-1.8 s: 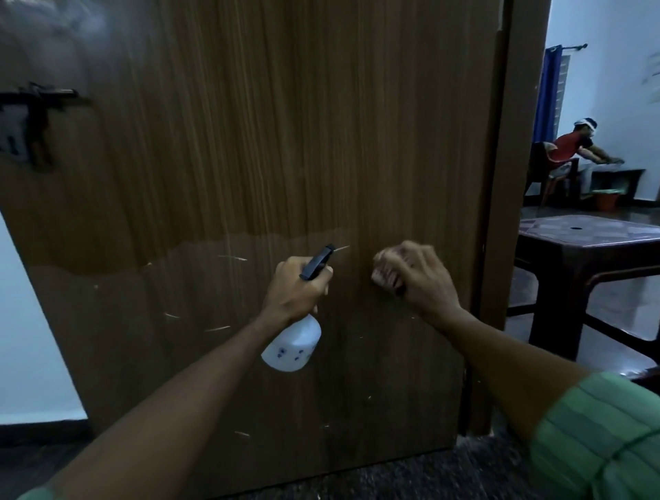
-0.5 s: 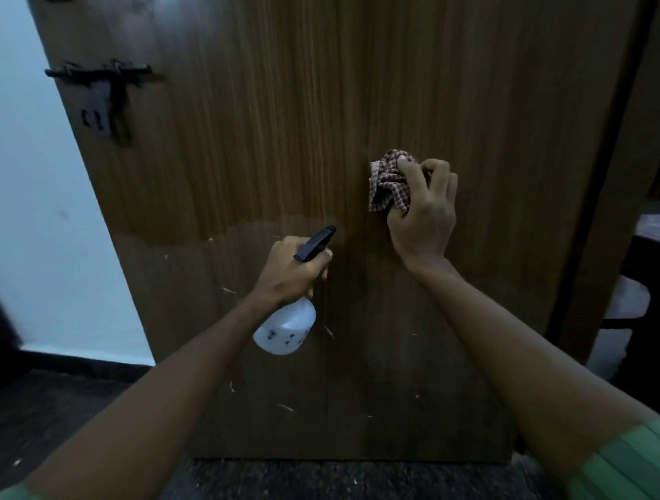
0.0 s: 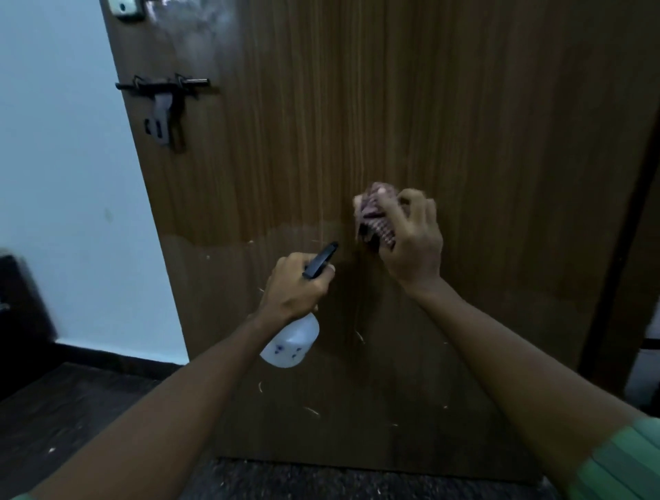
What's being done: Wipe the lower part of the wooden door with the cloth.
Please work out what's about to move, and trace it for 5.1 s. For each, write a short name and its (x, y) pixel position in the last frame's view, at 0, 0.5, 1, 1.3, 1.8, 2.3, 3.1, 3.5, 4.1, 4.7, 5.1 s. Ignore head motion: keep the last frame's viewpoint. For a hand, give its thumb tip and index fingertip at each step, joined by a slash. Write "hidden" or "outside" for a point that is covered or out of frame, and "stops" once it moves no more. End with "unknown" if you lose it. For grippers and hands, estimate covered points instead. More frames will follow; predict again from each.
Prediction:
white spray bottle with black nozzle: (296, 322) (268, 316) (234, 322) (230, 324) (202, 336) (193, 349) (165, 354) (159, 361) (148, 406) (135, 412) (147, 412)
red and white checkered cloth: (375, 214) (316, 251) (294, 287) (282, 234) (247, 276) (242, 291) (198, 297) (186, 296) (173, 263) (193, 351) (202, 339)
left hand: (330, 266)/(322, 285) (295, 258)/(294, 278) (262, 262)/(260, 282) (259, 264)/(255, 283) (230, 277)/(225, 295) (213, 289)/(213, 307) (177, 294)/(171, 316) (167, 298)/(160, 323) (172, 342)/(163, 364) (168, 352)/(155, 373) (176, 351)/(164, 372)
right hand: (380, 225)/(388, 193) (320, 263)/(314, 229) (308, 299)/(292, 263) (290, 248)/(288, 211) (256, 288)/(241, 255) (256, 306)/(236, 275) (210, 304)/(188, 279) (192, 298)/(172, 282) (197, 266)/(173, 247) (203, 360)/(181, 340) (218, 349)/(195, 322)

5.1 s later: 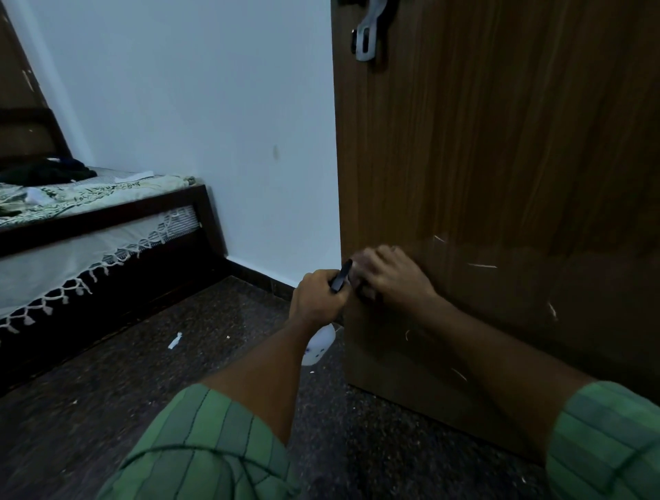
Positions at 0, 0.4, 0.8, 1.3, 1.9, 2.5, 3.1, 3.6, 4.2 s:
white spray bottle with black nozzle: (321, 330) (344, 320) (362, 311) (395, 312) (404, 323) (475, 319) (543, 316) (584, 341) (648, 359)
red and white checkered cloth: (364, 276) (397, 263) (431, 245) (465, 292) (537, 283) (609, 275) outside outside outside
left hand: (344, 282)/(335, 298) (373, 276)/(369, 288) (399, 268)/(394, 278) (443, 273)/(436, 282) (458, 293)/(457, 300) (534, 281)/(528, 293) (619, 270)/(598, 286) outside/(644, 311) outside
right hand: (377, 289)/(359, 259) (411, 279)/(395, 243) (443, 262)/(431, 224) (483, 306)/(456, 271) (558, 295)/(528, 258) (626, 293)/(615, 248) outside outside outside

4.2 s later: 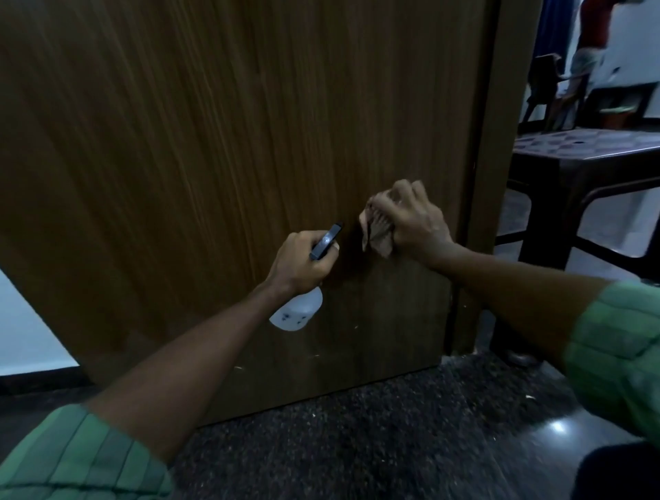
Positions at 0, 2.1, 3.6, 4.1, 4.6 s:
white spray bottle with black nozzle: (301, 296) (360, 335) (346, 336) (330, 346) (317, 345)
red and white checkered cloth: (376, 227) (439, 248) (436, 258) (406, 269) (375, 280)
left hand: (336, 245)/(330, 256) (404, 297)/(400, 305) (385, 295)/(373, 305) (374, 305)/(365, 315) (363, 306)/(358, 313)
right hand: (381, 229)/(378, 198) (449, 235)/(457, 243) (447, 272)/(446, 251) unknown

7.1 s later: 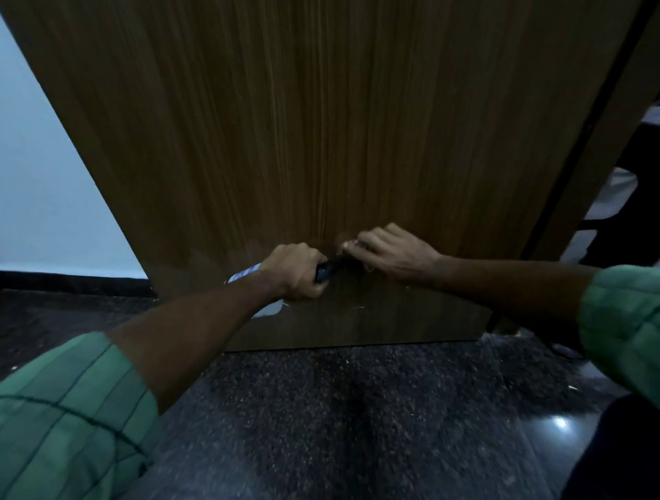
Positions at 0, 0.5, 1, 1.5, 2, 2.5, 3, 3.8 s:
white spray bottle with black nozzle: (270, 296) (255, 301) (233, 306) (199, 315) (170, 324) (159, 323) (139, 332) (109, 343)
red and white checkered cloth: (353, 253) (338, 277) (306, 262) (268, 225) (241, 242) (243, 286) (217, 266) (170, 247)
left hand: (324, 281)/(318, 278) (309, 283)/(301, 284) (287, 289)/(281, 287) (254, 291)/(247, 286) (227, 296)/(219, 292) (221, 299)/(213, 297) (196, 299)/(178, 301) (161, 301)/(149, 298)
right hand: (378, 264)/(352, 241) (363, 283)/(348, 277) (331, 265)/(313, 253) (288, 237)/(273, 209) (263, 258)/(242, 233) (255, 285)/(243, 280) (241, 276)/(221, 251) (189, 256)/(176, 231)

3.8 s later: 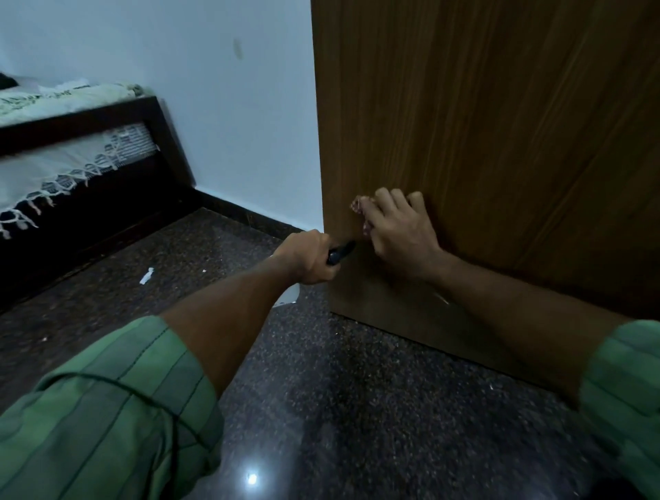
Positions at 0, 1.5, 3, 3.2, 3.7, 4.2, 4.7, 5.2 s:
white spray bottle with black nozzle: (292, 286) (248, 289) (324, 301) (335, 304) (390, 315) (424, 315) (463, 323) (531, 368)
red and white checkered cloth: (362, 212) (332, 244) (415, 259) (456, 320) (488, 315) (536, 293) (578, 333) outside
left hand: (339, 262)/(330, 255) (307, 293)/(298, 289) (373, 302)/(370, 296) (389, 307)/(387, 301) (448, 314)/(445, 307) (485, 322)/(481, 316) (524, 335)/(525, 332) (616, 378)/(602, 376)
right hand: (377, 226)/(373, 197) (346, 251)/(338, 231) (435, 267)/(427, 244) (476, 323)/(478, 324) (524, 328)/(501, 312) (575, 310)/(557, 282) (620, 344)/(584, 319) outside

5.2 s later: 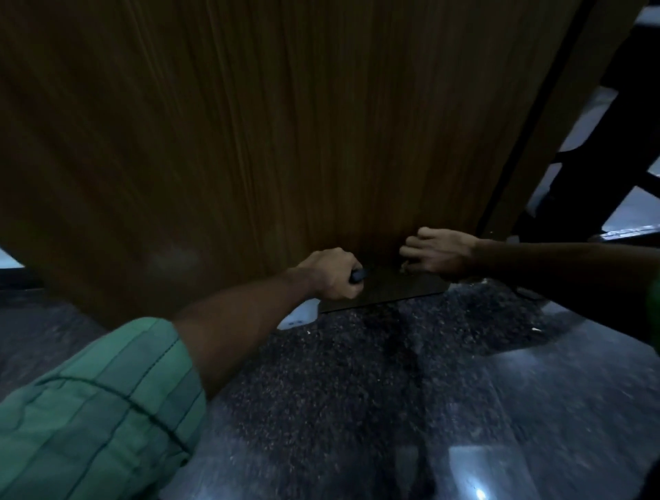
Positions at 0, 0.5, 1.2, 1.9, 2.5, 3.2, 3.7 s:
white spray bottle with black nozzle: (305, 307) (339, 312) (357, 304) (372, 314) (349, 314) (335, 320) (315, 320)
red and white checkered cloth: (407, 266) (439, 243) (466, 241) (443, 285) (420, 284) (403, 291) (402, 270)
left hand: (362, 282)/(352, 286) (396, 284)/(385, 288) (413, 275)/(402, 281) (424, 285)/(411, 290) (400, 286)/(390, 290) (389, 291)/(378, 296) (370, 290)/(360, 295)
right hand: (426, 263)/(401, 260) (470, 237)/(446, 224) (471, 247)/(485, 233) (449, 289)/(462, 285) (430, 284)/(439, 285) (411, 286)/(419, 296) (405, 275)/(416, 275)

